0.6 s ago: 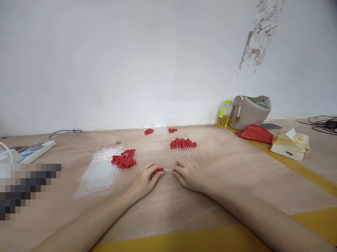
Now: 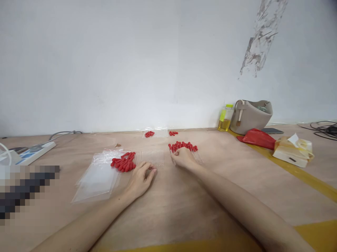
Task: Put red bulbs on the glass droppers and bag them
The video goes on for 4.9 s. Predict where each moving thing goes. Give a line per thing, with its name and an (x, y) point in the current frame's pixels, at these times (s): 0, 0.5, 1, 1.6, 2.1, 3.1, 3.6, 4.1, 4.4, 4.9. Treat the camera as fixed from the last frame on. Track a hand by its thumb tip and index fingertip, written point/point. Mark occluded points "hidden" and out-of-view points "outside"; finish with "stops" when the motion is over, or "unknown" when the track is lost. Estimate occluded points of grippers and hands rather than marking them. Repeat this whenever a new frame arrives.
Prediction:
red rubber bulb: hidden hidden hidden hidden (126, 149) (158, 173) (158, 180) (158, 186) (159, 181) (176, 145)
glass dropper tube: hidden hidden hidden (171, 150) (178, 163) (168, 175) (168, 180) (168, 184) (169, 181) (179, 152)
left hand: (156, 170)/(154, 173) (157, 175)/(154, 177) (158, 177)/(154, 181) (129, 151)/(126, 151) (128, 149)/(128, 148) (159, 177)/(160, 173) (161, 182)/(163, 183) (163, 187)/(165, 188) (161, 184)/(164, 177) (156, 184)/(148, 189)
right hand: (176, 156)/(176, 161) (171, 154)/(174, 155) (164, 156)/(167, 154) (173, 155)/(173, 157) (181, 168)/(176, 164) (175, 178)/(171, 177) (173, 180)/(168, 181) (173, 182)/(173, 188) (175, 182)/(175, 184) (174, 150)/(176, 153)

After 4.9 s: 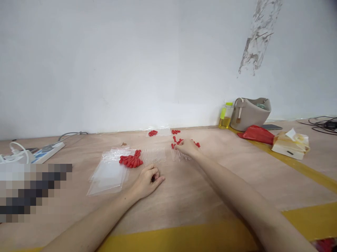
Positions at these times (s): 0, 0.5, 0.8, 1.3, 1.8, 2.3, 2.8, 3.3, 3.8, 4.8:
red rubber bulb: hidden hidden hidden hidden (136, 150) (147, 150) (164, 166) (164, 169) (166, 176) (184, 142)
glass dropper tube: hidden hidden hidden hidden (186, 153) (183, 160) (176, 166) (174, 170) (175, 175) (187, 150)
left hand: (163, 177)/(156, 182) (162, 177)/(156, 182) (162, 176)/(156, 181) (142, 149)/(140, 152) (137, 152)/(137, 152) (147, 148)/(147, 146) (166, 169)/(165, 166) (168, 171)/(169, 172) (171, 177)/(171, 180) (166, 176)/(163, 180)
right hand: (178, 146)/(180, 150) (175, 148)/(178, 149) (172, 150)/(174, 150) (172, 150)/(174, 151) (188, 156)/(184, 153) (186, 162)/(184, 162) (182, 169)/(180, 170) (179, 173)/(178, 175) (181, 174)/(180, 178) (183, 150)/(185, 154)

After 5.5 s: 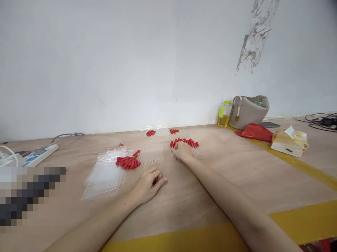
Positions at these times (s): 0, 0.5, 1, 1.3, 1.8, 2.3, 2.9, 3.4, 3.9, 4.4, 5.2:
red rubber bulb: (137, 153) (138, 152) (137, 147) (145, 151) (163, 168) (164, 169) (165, 175) (167, 177) (188, 150) (187, 143) hidden
glass dropper tube: hidden hidden (165, 153) (176, 151) (174, 166) (174, 169) (174, 175) (175, 176) (194, 155) hidden hidden
left hand: (165, 179)/(160, 185) (134, 152)/(138, 149) (138, 150)/(138, 147) (148, 152)/(150, 148) (166, 169)/(161, 169) (167, 170)/(168, 170) (170, 177)/(170, 178) (171, 180)/(173, 180) (168, 176)/(166, 167) (169, 180)/(170, 177) (137, 156)/(134, 151)
right hand: (173, 148)/(175, 150) (163, 154)/(164, 148) (165, 152)/(165, 151) (181, 154)/(176, 154) (179, 170)/(175, 168) (179, 173)/(174, 171) (180, 175)/(175, 177) (178, 174)/(178, 178) (191, 154)/(190, 156) (187, 148)/(187, 151) (165, 154)/(168, 155)

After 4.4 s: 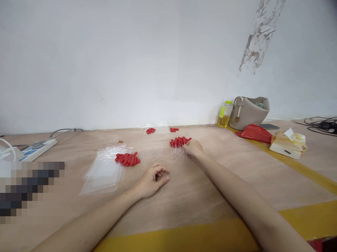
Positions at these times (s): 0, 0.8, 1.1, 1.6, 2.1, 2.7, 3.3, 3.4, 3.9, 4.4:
red rubber bulb: hidden hidden hidden hidden hidden hidden hidden (150, 154) (157, 158) (162, 168)
glass dropper tube: hidden hidden hidden hidden (188, 158) (187, 157) (186, 157) (186, 156) (185, 156) (173, 164)
pile of red rubber bulbs: (127, 159) (130, 160) (134, 156) (142, 154) (141, 153) (144, 154) (146, 154) (145, 154) (142, 154) (142, 154)
stack of clear zip bags: (104, 169) (100, 168) (104, 164) (110, 160) stops
left hand: (168, 178)/(169, 174) (136, 153)/(133, 148) (141, 156)/(141, 154) (150, 155)/(149, 152) (146, 153)/(145, 150) (146, 144)/(145, 142) (152, 162)/(153, 150) (152, 159)/(153, 150) (157, 163)/(160, 155) (167, 175)/(164, 168)
right hand: (186, 147)/(186, 150) (165, 151)/(168, 153) (164, 153)/(165, 152) (175, 147)/(176, 149) (190, 155)/(191, 156) (190, 156)/(190, 157) (188, 157)/(187, 158) (188, 157)/(187, 158) (188, 157)/(183, 155) (180, 167)/(177, 168)

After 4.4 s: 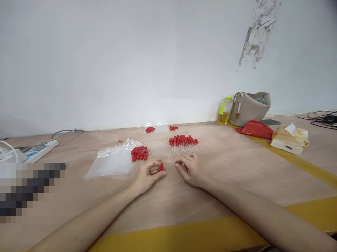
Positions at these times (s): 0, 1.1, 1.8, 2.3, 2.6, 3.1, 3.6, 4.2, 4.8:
red rubber bulb: (161, 167) (163, 175) (162, 178) (158, 172) (182, 148) (180, 139) hidden hidden hidden
glass dropper tube: (171, 162) (172, 172) (171, 177) (168, 172) (186, 154) hidden hidden hidden hidden
red rubber bulb: hidden hidden hidden hidden hidden hidden hidden (143, 155) (154, 159)
left hand: (166, 173)/(162, 166) (166, 177)/(169, 179) (167, 180)/(168, 183) (163, 175)/(165, 174) (149, 162)/(150, 156) (141, 159)/(141, 154) (143, 159)/(143, 153) (142, 156)/(145, 153) (151, 163)/(155, 156)
right hand: (178, 165)/(176, 166) (178, 170)/(175, 172) (176, 176)/(179, 182) (174, 175)/(173, 178) (183, 155)/(181, 157) (180, 146)/(181, 149) (177, 146)/(182, 149) (169, 150)/(170, 146) (178, 146)/(178, 149)

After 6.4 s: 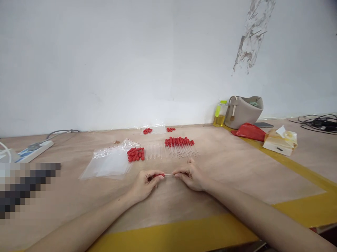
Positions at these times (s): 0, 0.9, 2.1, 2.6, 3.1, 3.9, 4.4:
red rubber bulb: (160, 176) (160, 177) (163, 143) stops
glass dropper tube: (170, 175) (168, 176) (163, 152) stops
red rubber bulb: hidden hidden (139, 158) (145, 157) (155, 171) (156, 170) (158, 177)
glass dropper tube: hidden hidden hidden hidden (177, 156) (166, 172) (167, 175)
left hand: (163, 176)/(165, 177) (163, 178)/(166, 179) (143, 160)/(140, 157) (143, 160)/(145, 159) (157, 171)/(159, 171) (157, 172)/(161, 171) (161, 178)/(162, 180)
right hand: (176, 175)/(171, 177) (173, 176)/(174, 182) (166, 147)/(169, 147) (166, 148)/(168, 151) (180, 158)/(176, 156) (173, 175)/(173, 177) (175, 173)/(172, 176)

